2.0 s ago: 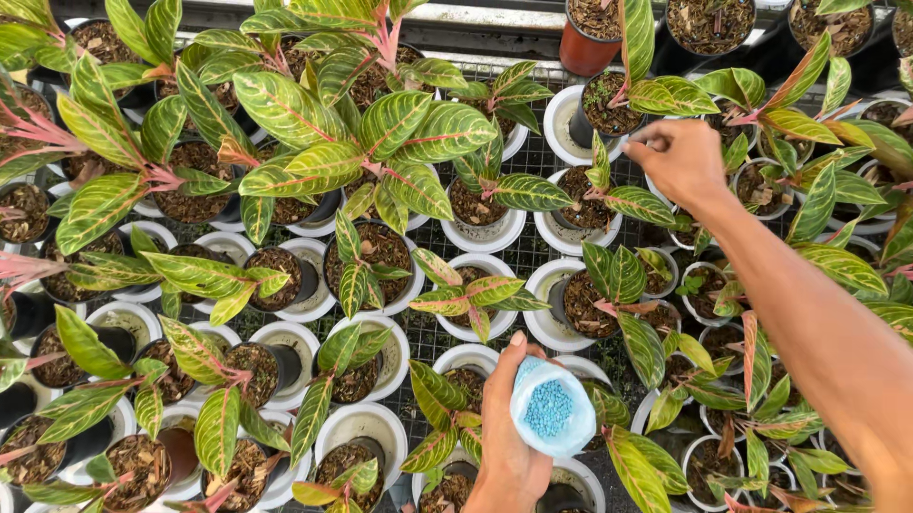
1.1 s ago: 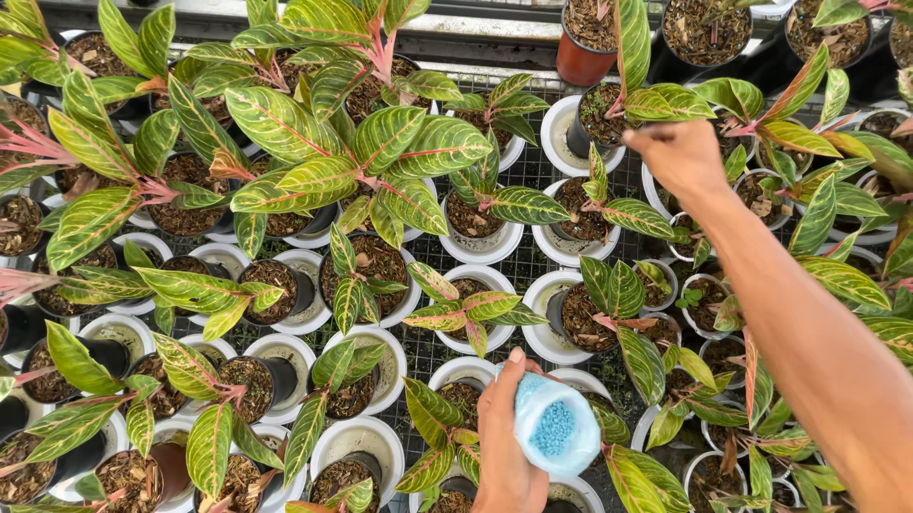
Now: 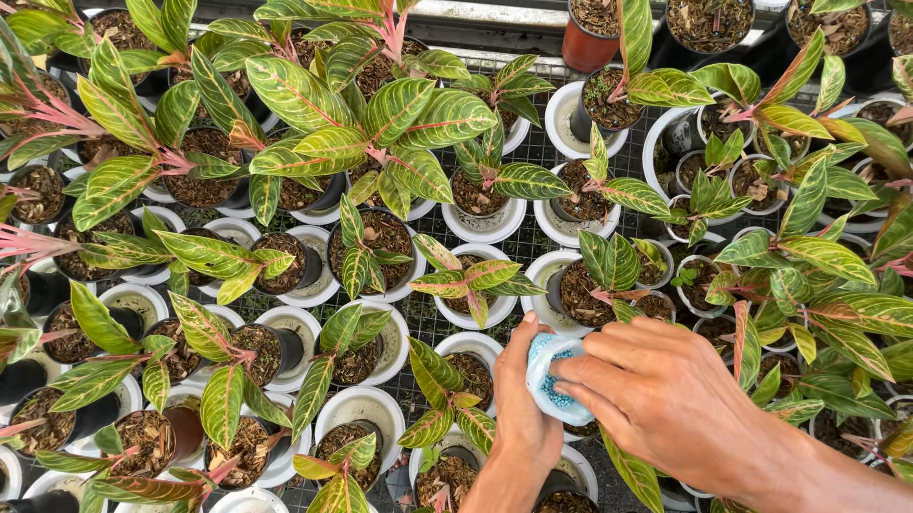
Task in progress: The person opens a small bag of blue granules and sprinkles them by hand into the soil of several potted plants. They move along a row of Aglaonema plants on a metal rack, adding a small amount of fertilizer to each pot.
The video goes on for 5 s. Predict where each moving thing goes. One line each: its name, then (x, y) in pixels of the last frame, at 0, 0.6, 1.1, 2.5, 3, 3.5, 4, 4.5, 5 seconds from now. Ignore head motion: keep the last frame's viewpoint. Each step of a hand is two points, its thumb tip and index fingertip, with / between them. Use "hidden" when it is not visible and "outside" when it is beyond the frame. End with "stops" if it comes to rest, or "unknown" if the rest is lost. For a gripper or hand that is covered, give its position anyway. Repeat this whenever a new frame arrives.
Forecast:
small plastic bag of blue granules: (558, 380) (556, 378) (544, 390) (557, 408) (557, 408) (559, 408) (563, 415) (561, 419) (546, 420)
left hand: (528, 320)/(549, 336) (529, 319)/(552, 335) (509, 328)/(534, 344) (529, 364)/(552, 376) (532, 362)/(556, 376) (527, 361)/(552, 376) (522, 362)/(549, 377) (524, 366)/(548, 382) (503, 352)/(526, 370)
right hand: (575, 400)/(567, 375) (569, 396)/(569, 381) (667, 196)/(668, 205) (616, 83)/(623, 72) (620, 80)/(624, 71) (650, 83)/(649, 77) (644, 88)/(649, 84) (648, 86)/(655, 84) (665, 175)/(664, 170)

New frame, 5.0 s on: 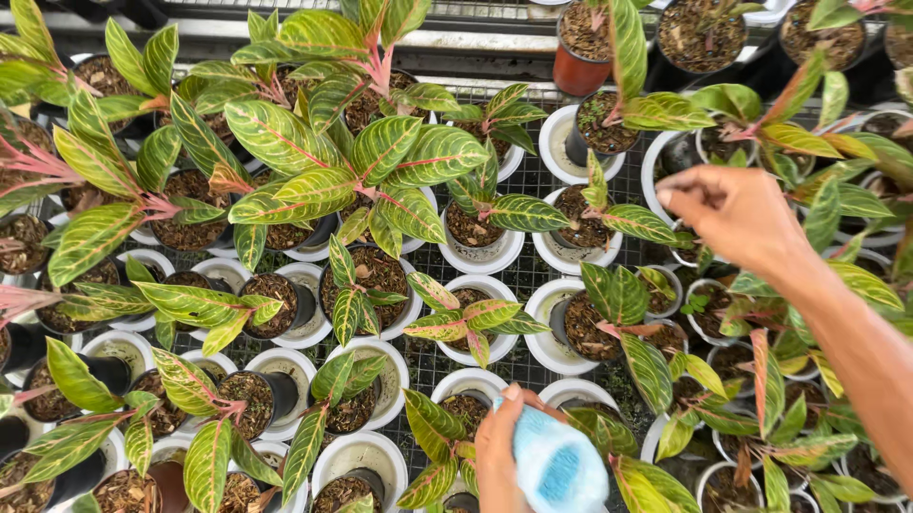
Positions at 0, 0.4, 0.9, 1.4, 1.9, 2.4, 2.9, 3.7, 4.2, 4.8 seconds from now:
small plastic bag of blue granules: (558, 465) (558, 455) outside (548, 491) (575, 433) (518, 365) (523, 297) (552, 279) (573, 300) (569, 274)
left hand: (508, 390)/(533, 408) (520, 387)/(547, 402) (504, 448)/(539, 462) (513, 436)/(534, 449) (548, 373)/(578, 386) (488, 310)/(515, 323) (492, 248)/(522, 265) (513, 222)/(537, 243) (537, 236)/(557, 255) (524, 217)/(547, 234)
right hand: (667, 198)/(665, 192) (712, 371)/(697, 347) outside outside (595, 486)/(598, 466) (508, 382)/(506, 357) (529, 274)/(526, 256) (642, 61)/(652, 57) (633, 50)/(652, 50) (633, 23)/(644, 17)

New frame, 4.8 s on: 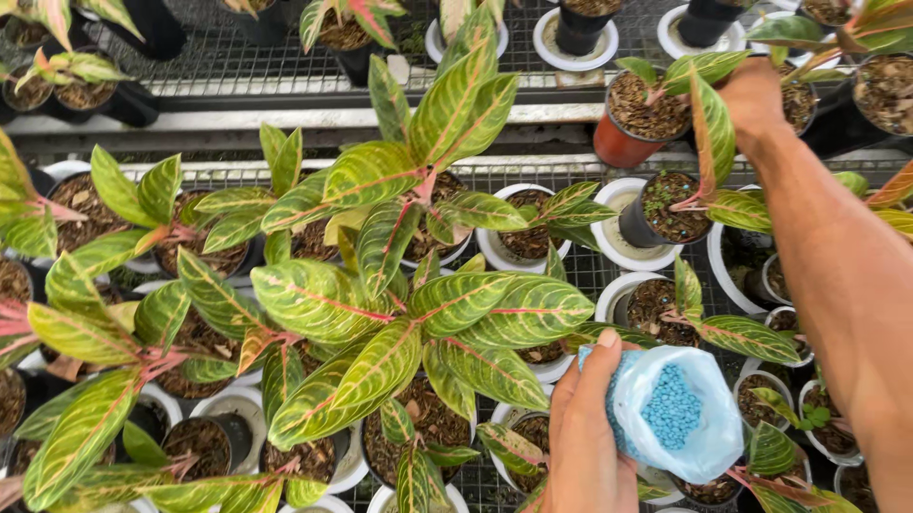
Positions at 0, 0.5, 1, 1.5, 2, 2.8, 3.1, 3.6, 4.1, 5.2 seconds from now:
small plastic bag of blue granules: (672, 409) (671, 402) (663, 402) (657, 308) (646, 310) (626, 296) (634, 312) (642, 317) stops
left hand: (602, 336)/(629, 351) (601, 330)/(635, 346) (602, 327)/(634, 344) (612, 257)/(653, 265) (608, 258)/(641, 268) (580, 258)/(607, 260) (587, 272)/(611, 275) (593, 272)/(616, 280) stops
right hand: (672, 86)/(682, 78) (668, 64)/(672, 72) (673, 64)/(678, 62) (746, 301)/(744, 277) (696, 318)/(692, 300) (593, 171)/(601, 165) (644, 108)/(655, 117) (655, 116)/(668, 122) (660, 117)/(674, 124) (634, 91)/(636, 94)

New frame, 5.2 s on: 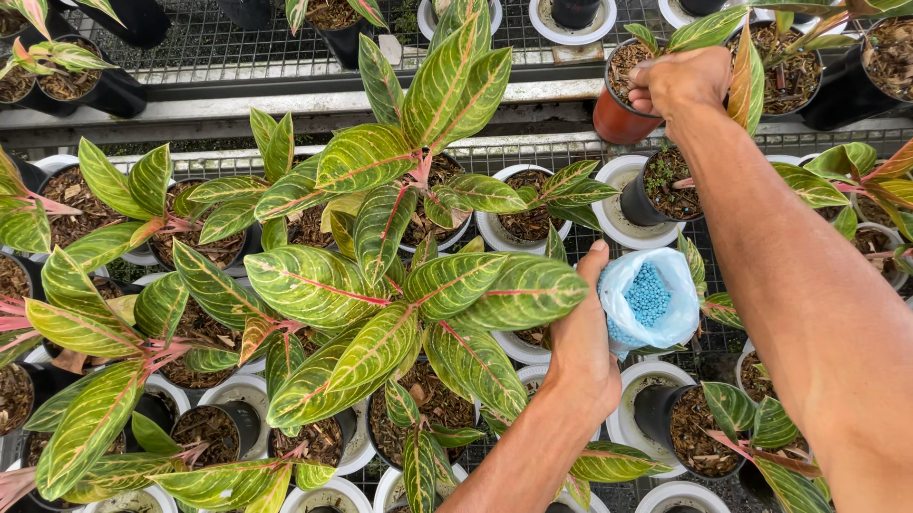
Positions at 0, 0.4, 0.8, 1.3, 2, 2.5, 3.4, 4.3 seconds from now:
small plastic bag of blue granules: (648, 298) (649, 299) (644, 300) (646, 314) (632, 295) (656, 314) (679, 334) (652, 322)
left hand: (598, 251)/(616, 261) (599, 252)/(619, 259) (594, 254)/(614, 259) (600, 264)/(624, 276) (582, 248)/(609, 252) (602, 264)/(618, 268) (621, 266)/(629, 278) (598, 265)/(608, 267)
right hand: (633, 65)/(635, 68) (632, 59)/(627, 84) (638, 49)/(628, 72) (661, 327)/(666, 301) (671, 248)/(668, 227) (623, 70)/(632, 53) (638, 42)/(669, 22) (633, 20)/(643, 29)

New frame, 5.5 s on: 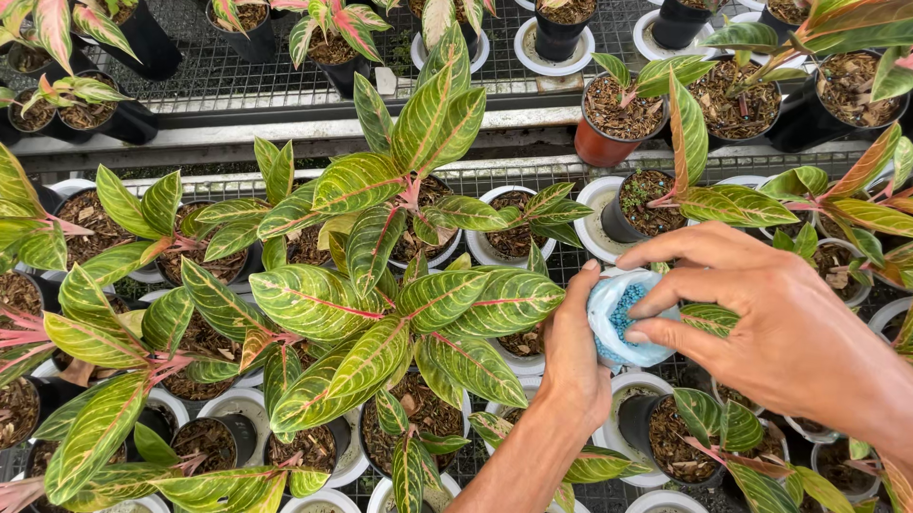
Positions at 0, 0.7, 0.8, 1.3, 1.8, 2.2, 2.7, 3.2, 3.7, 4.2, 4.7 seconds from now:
small plastic bag of blue granules: (631, 316) (642, 324) (648, 328) (665, 352) (670, 353) (659, 350) (619, 401) outside outside outside outside
left hand: (589, 269)/(619, 278) (593, 271)/(625, 283) (597, 274)/(627, 286) (609, 293)/(625, 301) (614, 291)/(635, 304) (604, 294)/(624, 298) (575, 334)/(606, 350) (631, 442)/(667, 469) outside outside outside
right hand: (645, 335)/(643, 317) (752, 157)/(756, 155) (731, 112)/(740, 112) (661, 70)/(678, 67) (649, 95)/(663, 85) (664, 96)/(678, 89) (762, 137)/(760, 135) outside outside outside outside

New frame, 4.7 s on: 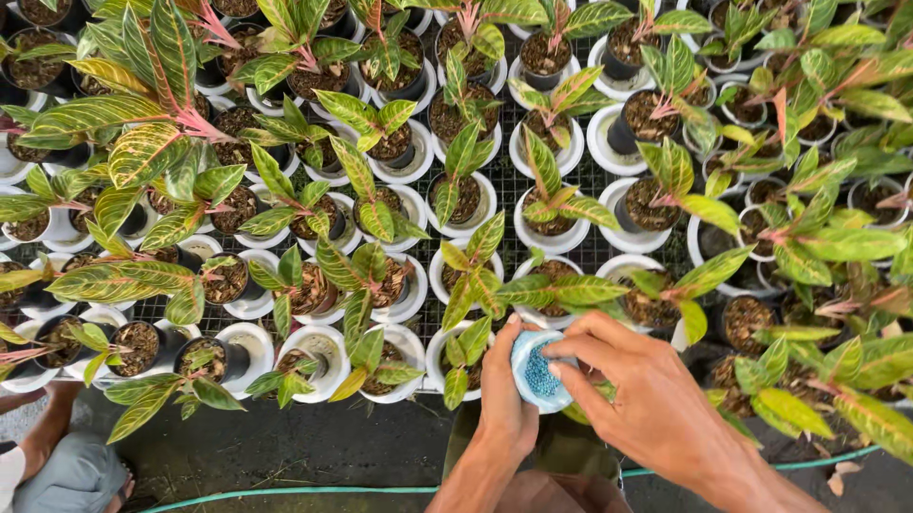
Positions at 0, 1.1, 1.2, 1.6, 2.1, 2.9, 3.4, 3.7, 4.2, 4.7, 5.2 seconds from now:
small plastic bag of blue granules: (542, 370) (563, 440) (579, 452) (570, 478) (503, 477) (525, 493) (528, 495) (515, 489) (497, 477) (495, 472) (504, 472)
left hand: (510, 320)/(535, 333) (526, 393)/(552, 402) (539, 413)/(567, 419) (526, 440)/(553, 450) (474, 427)/(498, 437) (500, 436)/(524, 450) (505, 449)/(529, 457) (486, 445)/(516, 452) (467, 439)/(496, 439) (469, 440)/(492, 448) (474, 444)/(497, 453)
right hand: (554, 372)/(547, 351) (620, 503)/(602, 477) outside/(596, 482) outside/(564, 487) (512, 503)/(509, 465) outside/(528, 484) (539, 512)/(530, 483) (533, 505)/(520, 479) (511, 492)/(500, 467) (511, 489)/(501, 463) (522, 489)/(511, 465)

